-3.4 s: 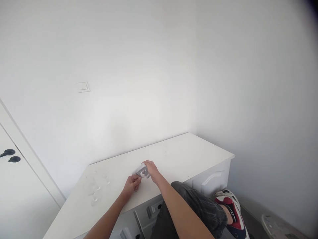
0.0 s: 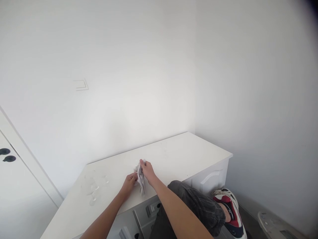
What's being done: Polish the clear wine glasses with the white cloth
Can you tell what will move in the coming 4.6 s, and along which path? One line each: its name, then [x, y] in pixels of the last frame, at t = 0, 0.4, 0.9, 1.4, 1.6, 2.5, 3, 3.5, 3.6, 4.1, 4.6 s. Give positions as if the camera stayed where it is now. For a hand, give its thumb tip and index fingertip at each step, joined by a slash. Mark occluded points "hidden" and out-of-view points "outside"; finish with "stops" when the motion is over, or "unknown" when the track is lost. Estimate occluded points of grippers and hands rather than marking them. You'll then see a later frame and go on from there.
white cloth: [141, 176] [139, 175] [139, 168] [136, 167] [137, 165] [135, 174] [142, 175] [145, 180] [145, 181] [141, 169] [143, 169]
clear wine glass: [137, 171] [135, 168] [136, 169] [134, 167] [135, 166] [132, 175] [133, 174] [133, 173] [134, 174] stops
left hand: [138, 172]/[138, 182] [134, 171]/[136, 179] [137, 172]/[138, 181] [137, 172]/[139, 180] [137, 172]/[140, 175] [131, 170]/[134, 169] unknown
right hand: [140, 159]/[141, 167] [139, 161]/[136, 159] [137, 163]/[138, 157] [132, 174]/[134, 169] [134, 171]/[135, 166] [142, 174]/[134, 166] [138, 166]/[138, 168] [142, 166]/[141, 168] stops

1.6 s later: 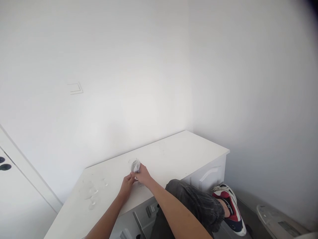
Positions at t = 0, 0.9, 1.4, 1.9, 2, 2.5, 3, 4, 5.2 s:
white cloth: [136, 167] [134, 176] [141, 177] [144, 181] [145, 182] [140, 170] [142, 170] [137, 177] [139, 176]
clear wine glass: [134, 167] [131, 177] [132, 176] [133, 175] [134, 175] stops
left hand: [136, 173]/[140, 176] [130, 172]/[133, 171] unknown
right hand: [133, 173]/[134, 168] [141, 176]/[133, 167] [137, 167]/[137, 169] [141, 167]/[140, 169] [143, 166]/[142, 171] [139, 168]/[139, 172] [140, 166]/[141, 171] [138, 185]/[139, 177] [140, 180]/[140, 176]

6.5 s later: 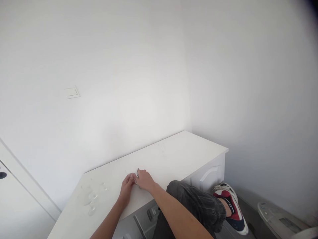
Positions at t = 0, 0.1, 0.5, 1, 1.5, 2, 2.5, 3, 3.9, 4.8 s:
white cloth: [137, 175] [137, 175] [140, 169] [143, 178] [141, 175] [142, 174] [144, 177] [143, 174] [135, 172] [141, 169]
left hand: [134, 176]/[136, 176] [133, 176]/[135, 175] [131, 175]/[130, 174] [130, 175]/[129, 173] [128, 174]/[129, 172] [129, 174]/[129, 170] [129, 174]/[130, 172] [130, 174]/[133, 177] [132, 174]/[135, 172] [139, 182]/[139, 183]
right hand: [134, 175]/[137, 178] [134, 175]/[137, 178] [138, 169]/[139, 171] [140, 171]/[141, 172] [143, 167]/[142, 168] [139, 170]/[139, 171] [143, 166]/[140, 172] [143, 162]/[141, 169] [134, 172]/[134, 175] [140, 163]/[141, 162]

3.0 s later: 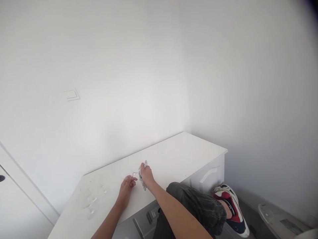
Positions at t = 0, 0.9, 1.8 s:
white cloth: [143, 176] [135, 174] [141, 170]
left hand: [130, 176]/[133, 178] [132, 176]/[135, 174] [139, 184]/[139, 185]
right hand: [143, 163]/[141, 170] [134, 174]/[134, 177] [140, 165]/[141, 163]

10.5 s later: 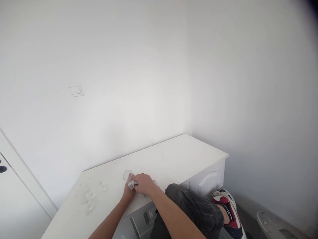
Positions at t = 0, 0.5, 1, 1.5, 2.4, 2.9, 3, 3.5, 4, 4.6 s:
white cloth: [135, 183] [137, 183] [159, 183] [164, 184] [159, 177] [141, 173] [143, 176] [142, 180] [140, 171] [132, 173]
clear wine glass: [129, 178] [133, 175] [142, 168] [159, 163] [164, 163] [165, 160] stops
clear wine glass: [84, 198] [84, 198] [84, 198] [84, 198] [84, 198] [84, 198] [84, 198] [84, 198] [118, 177] [126, 179]
left hand: [139, 176]/[137, 182] [138, 183]/[138, 180] [139, 183]/[137, 178] [140, 183]/[137, 179] [139, 182]/[139, 184] [83, 210]/[83, 208] [80, 208]/[85, 203] [82, 205]/[87, 197] [116, 178]/[118, 173] [127, 179]/[124, 176]
right hand: [137, 187]/[136, 186] [139, 186]/[138, 185] [144, 178]/[144, 176] [151, 173]/[151, 169] [153, 172]/[156, 167] [147, 161]/[145, 167] [150, 161]/[146, 167] [147, 163]/[143, 168] [148, 168]/[141, 167] [132, 181]/[132, 167]

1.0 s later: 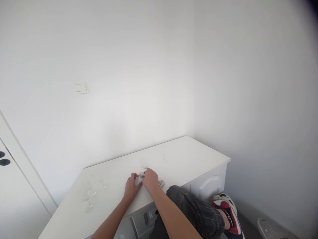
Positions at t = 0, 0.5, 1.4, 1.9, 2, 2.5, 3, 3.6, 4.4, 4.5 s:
white cloth: [160, 183] [165, 184] [160, 178] [143, 172] [144, 175] [143, 179] [142, 170] [134, 172] [142, 167] [140, 170]
clear wine glass: [144, 167] [160, 163] [166, 164] [167, 161] stops
clear wine glass: [85, 195] [85, 195] [85, 195] [85, 195] [85, 195] [86, 194] [121, 175] [128, 177] [137, 174] [135, 175]
left hand: [140, 182]/[138, 177] [140, 182]/[138, 179] [140, 182]/[140, 183] [84, 207]/[84, 204] [81, 204]/[86, 199] [84, 201]/[88, 193] [118, 176]/[120, 171] [129, 178]/[126, 174] [128, 173]/[129, 171] [127, 173]/[132, 172]
right hand: [146, 178]/[145, 176] [153, 173]/[153, 169] [154, 172]/[157, 168] [149, 160]/[147, 167] [151, 161]/[148, 166] [149, 163]/[145, 168] [149, 168]/[142, 166] [134, 180]/[134, 166] [141, 172]/[138, 163] [138, 177]/[133, 168]

